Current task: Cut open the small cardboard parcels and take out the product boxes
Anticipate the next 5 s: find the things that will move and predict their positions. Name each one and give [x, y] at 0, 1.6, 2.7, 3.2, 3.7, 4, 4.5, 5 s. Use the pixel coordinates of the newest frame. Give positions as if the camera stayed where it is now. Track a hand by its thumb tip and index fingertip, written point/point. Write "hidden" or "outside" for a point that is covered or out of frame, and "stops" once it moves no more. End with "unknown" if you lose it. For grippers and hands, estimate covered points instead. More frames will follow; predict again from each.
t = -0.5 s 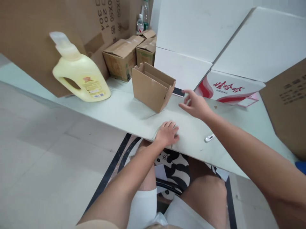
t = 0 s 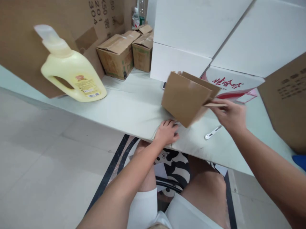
open brown cardboard box: [188, 99] [264, 92] [263, 95] stops
taped cardboard parcel: [116, 55] [116, 55] [122, 54] [123, 60] [149, 86] [179, 111] [180, 110] [181, 112]
left hand: [179, 134]/[179, 127] [176, 130]/[177, 124] [127, 52]/[115, 44] [135, 63]/[116, 48] [150, 100]/[143, 82] [171, 111]/[168, 100] [170, 103]/[167, 95] [171, 102]/[168, 97]
right hand: [202, 104]/[202, 101] [251, 106]/[268, 98] [185, 140]/[185, 134] [187, 139]/[186, 134] [187, 140]/[187, 135] [188, 140]/[188, 135] [188, 140]/[188, 135] [193, 137]/[191, 136]

